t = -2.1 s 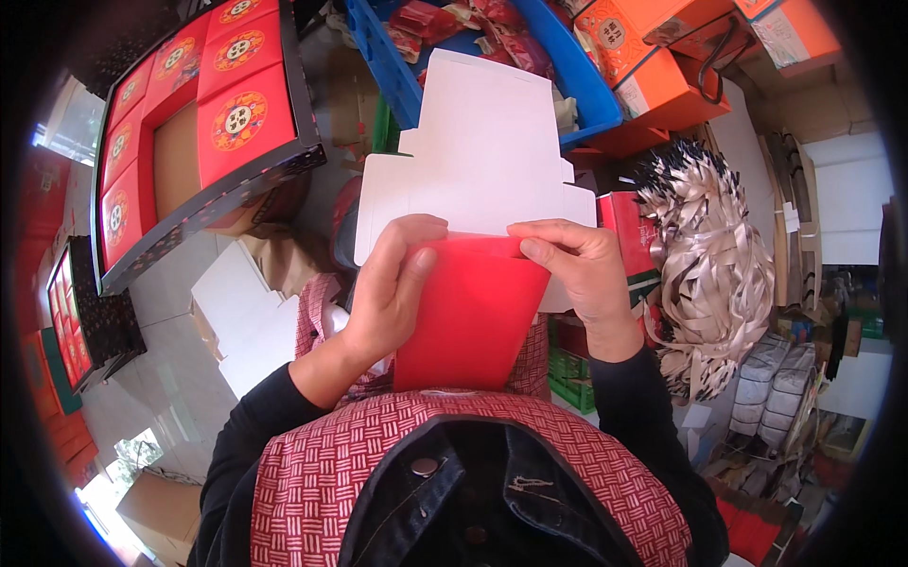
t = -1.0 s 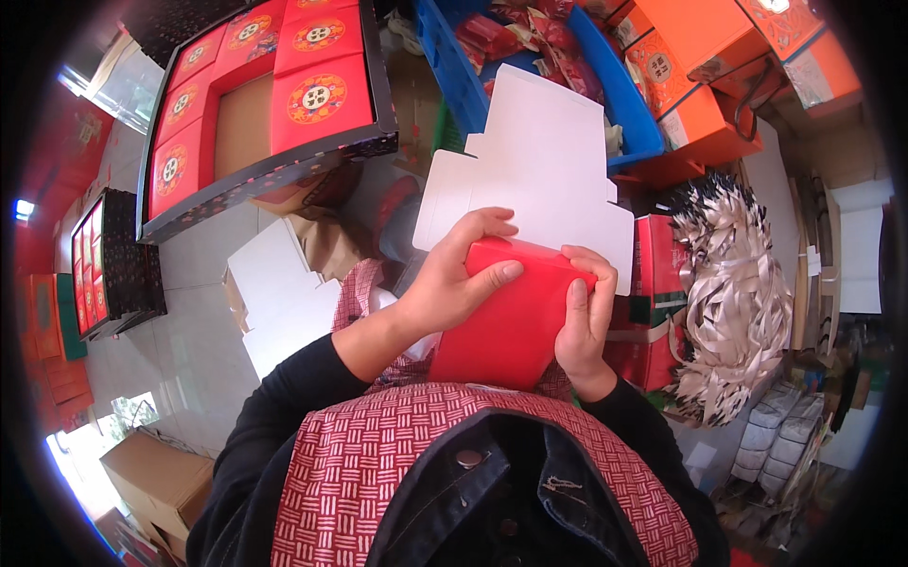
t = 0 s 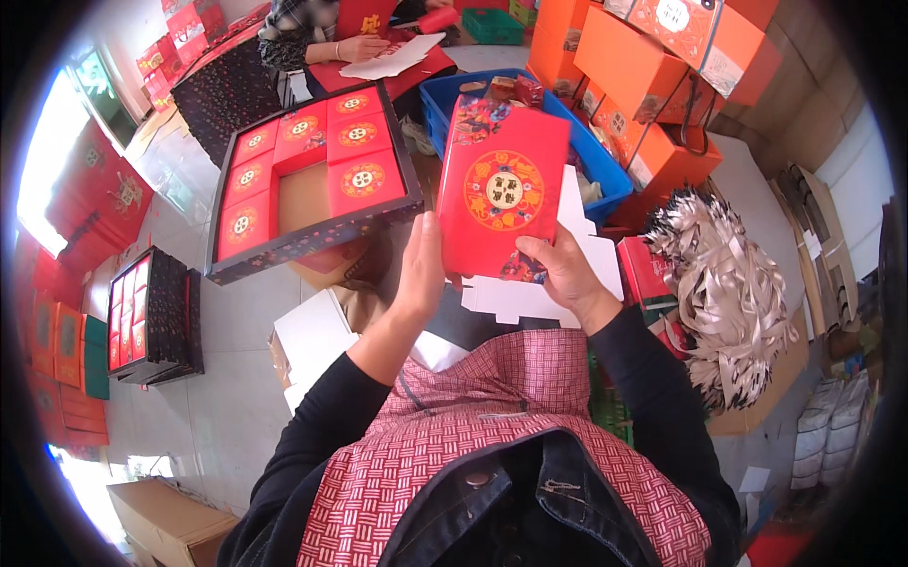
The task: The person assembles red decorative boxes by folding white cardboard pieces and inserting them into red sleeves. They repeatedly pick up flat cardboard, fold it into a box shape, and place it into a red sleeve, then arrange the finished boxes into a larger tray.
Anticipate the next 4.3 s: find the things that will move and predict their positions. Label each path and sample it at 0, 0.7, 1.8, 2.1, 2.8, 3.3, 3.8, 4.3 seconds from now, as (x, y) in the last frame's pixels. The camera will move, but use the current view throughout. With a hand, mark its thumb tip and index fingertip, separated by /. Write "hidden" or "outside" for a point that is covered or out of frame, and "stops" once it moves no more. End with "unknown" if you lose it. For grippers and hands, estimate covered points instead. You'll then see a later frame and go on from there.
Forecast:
red decorated box: (502, 189) (302, 190) (300, 180) (287, 185) (277, 189) (275, 195) (281, 193) (288, 191)
left hand: (427, 213)/(453, 218) (267, 215)/(266, 207) (270, 187)/(276, 189) (276, 189)/(278, 186) (273, 188)/(263, 169) (282, 185)/(280, 162) (282, 191)/(284, 168) (277, 188)/(280, 173)
right hand: (520, 242)/(511, 210) (463, 228)/(468, 211) (297, 211)/(272, 184) (295, 216)/(274, 191) (300, 204)/(272, 170) (293, 207)/(259, 183) (304, 208)/(264, 191) (302, 224)/(261, 188)

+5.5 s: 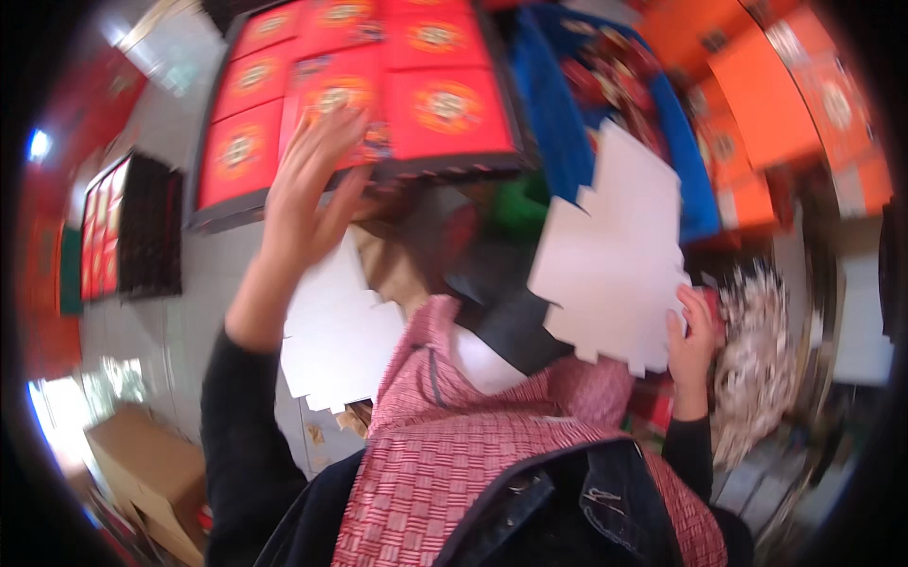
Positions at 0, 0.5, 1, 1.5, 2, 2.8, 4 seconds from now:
red and white cardboard box blank: (613, 255) (625, 267) (639, 260) (614, 313) (633, 342) (632, 349) (673, 252)
stack of flat white cardboard blanks: (613, 255) (624, 270) (638, 266) (615, 321) (608, 290) stops
left hand: (376, 174)/(374, 124) (544, 337)/(567, 311) (575, 348)/(587, 338) (530, 208)/(513, 192) (553, 377)/(568, 374) (555, 315)/(604, 312) (637, 273)/(658, 237)
right hand: (666, 315)/(673, 291) (682, 518)/(675, 505) (606, 365)/(608, 356) (622, 437)/(620, 425) (640, 379)/(641, 378) (602, 345)/(599, 365) (642, 521)/(631, 514)

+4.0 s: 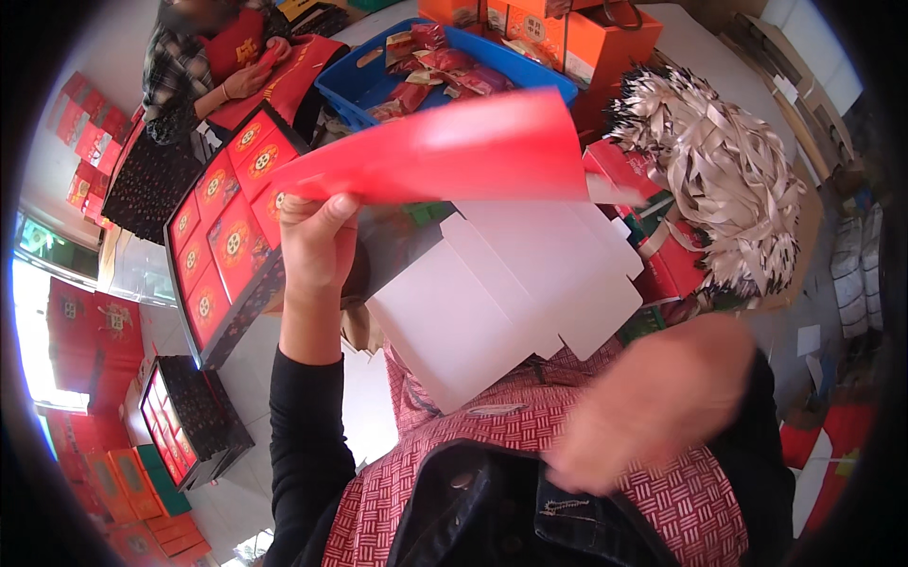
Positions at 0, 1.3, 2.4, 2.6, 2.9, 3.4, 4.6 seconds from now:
red and white cardboard box blank: (454, 153) (493, 277) (491, 300) (487, 303) (485, 308) (483, 300) (480, 302)
left hand: (348, 208)/(346, 174) (455, 296)/(435, 273) (466, 308)/(444, 294) (464, 305)/(439, 290) (462, 304)/(449, 296) (429, 275)/(440, 277) (432, 272)/(439, 276)
right hand: (575, 421)/(551, 415) (456, 243)/(450, 237) (454, 260)/(455, 257) (454, 264)/(454, 259) (453, 266)/(451, 259) (489, 264)/(446, 252) (480, 271)/(449, 263)

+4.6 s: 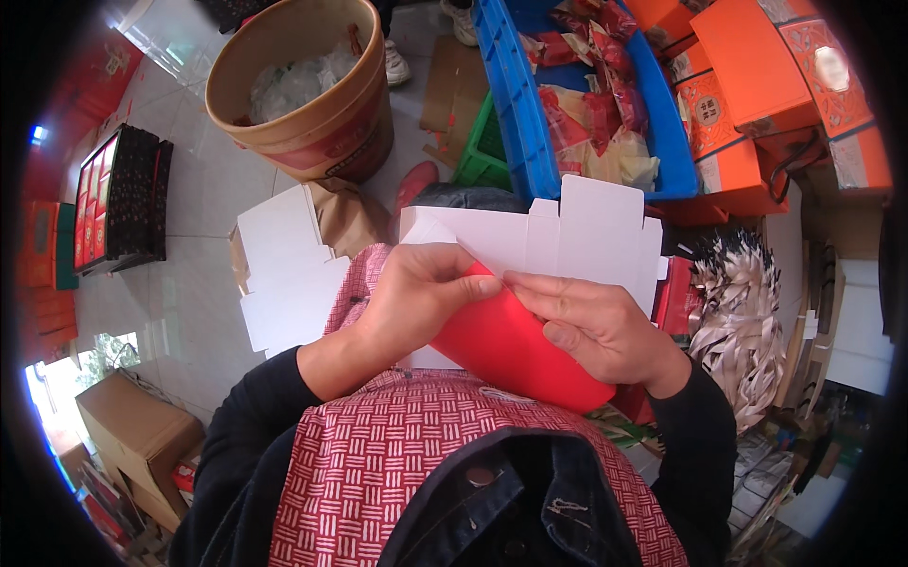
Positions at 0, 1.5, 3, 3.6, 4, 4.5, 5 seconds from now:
red and white cardboard box blank: (514, 340) (570, 228) (546, 222) (546, 240) (530, 261) (520, 287) (529, 282)
left hand: (492, 280)/(491, 282) (558, 300)/(557, 255) (546, 304)/(548, 271) (542, 326)/(545, 279) (447, 401)/(463, 393) (512, 254)/(491, 165) (515, 218)/(511, 164)
right hand: (546, 328)/(520, 292) (596, 295)/(602, 255) (580, 303)/(590, 281) (566, 281)/(568, 252) (562, 292)/(562, 272) (521, 328)/(590, 283) (620, 235)/(595, 205)

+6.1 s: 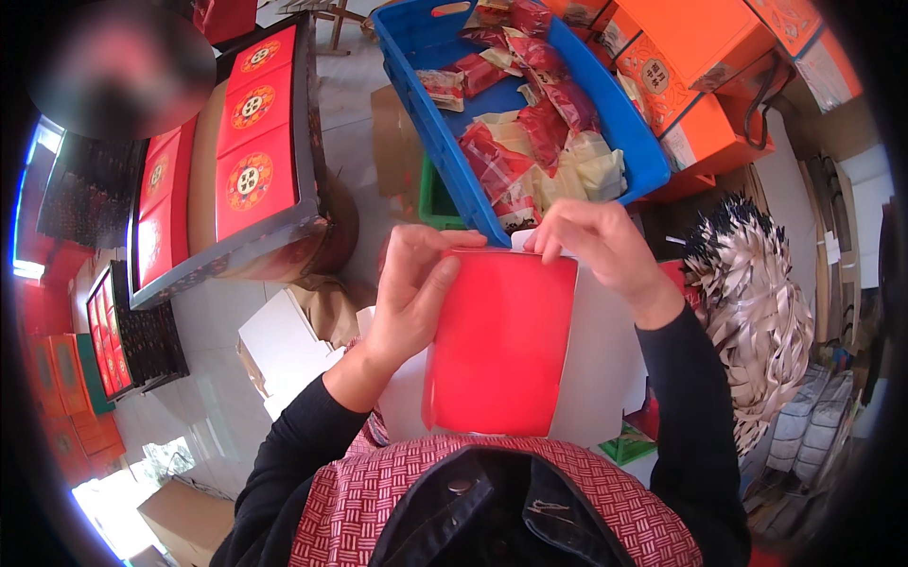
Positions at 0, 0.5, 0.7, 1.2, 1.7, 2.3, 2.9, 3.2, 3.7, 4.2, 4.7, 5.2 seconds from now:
red and white cardboard box blank: (501, 340) (498, 335) (497, 334) (497, 340) (502, 342) (508, 343) (500, 338) (499, 342) (492, 343) (485, 355) (492, 373) (419, 333)
left hand: (453, 261)/(452, 241) (458, 264)/(444, 228) (459, 263)/(445, 226) (469, 272)/(456, 221) (474, 280)/(470, 239) (461, 270)/(465, 248) (447, 267)/(448, 248) (447, 268)/(451, 252) (439, 263)/(445, 242) (443, 264)/(449, 254) (438, 283)/(448, 269) (325, 302)/(308, 229)
right hand: (550, 236)/(547, 245) (496, 228)/(477, 229) (491, 233)/(471, 228) (492, 245)/(483, 234) (495, 258)/(491, 251) (542, 254)/(522, 240) (572, 246)/(557, 236) (553, 243)/(551, 243) (545, 246)/(552, 251) (532, 280)/(534, 273) (513, 302)/(526, 240) (558, 132)/(574, 118)

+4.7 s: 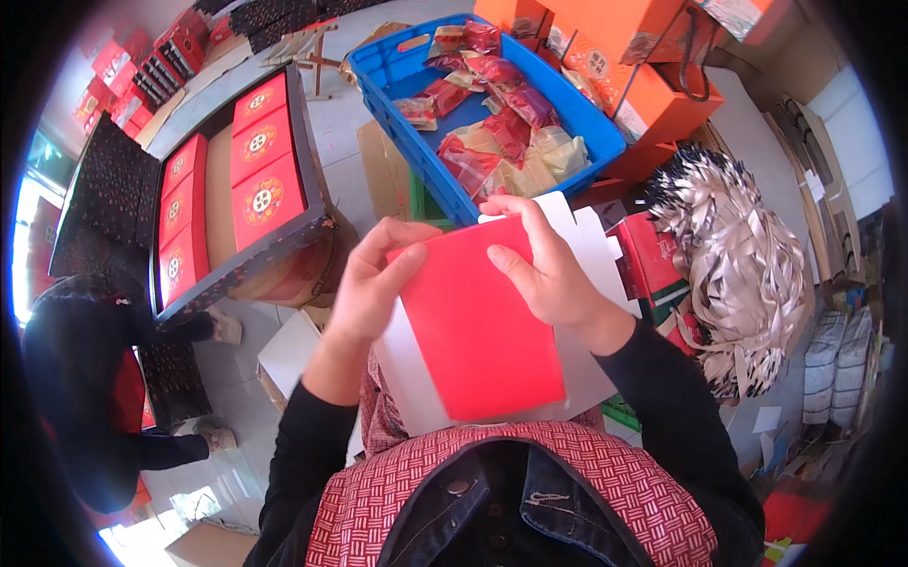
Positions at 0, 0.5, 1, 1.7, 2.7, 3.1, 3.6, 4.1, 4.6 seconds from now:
red and white cardboard box blank: (482, 319) (419, 304) (421, 288) (398, 275) (483, 296) (490, 387) (491, 372) (486, 360) (483, 357)
red snack packet: hidden (534, 126) (531, 94) (583, 223) hidden hidden hidden hidden hidden
left hand: (425, 246)/(433, 237) (336, 281)/(318, 227) (340, 320)/(322, 269) (325, 333)/(302, 280) (392, 379)/(370, 347) (428, 358)/(427, 300) (439, 318)/(452, 303) (432, 303)/(445, 294) (434, 305)/(444, 293)
right hand: (488, 252)/(490, 203) (518, 129)/(532, 116) (544, 92)/(539, 81) (630, 246)/(624, 177) (568, 291)/(612, 221) (552, 354)/(554, 291) (540, 312)/(524, 285) (533, 298)/(530, 269) (484, 259)/(475, 268)

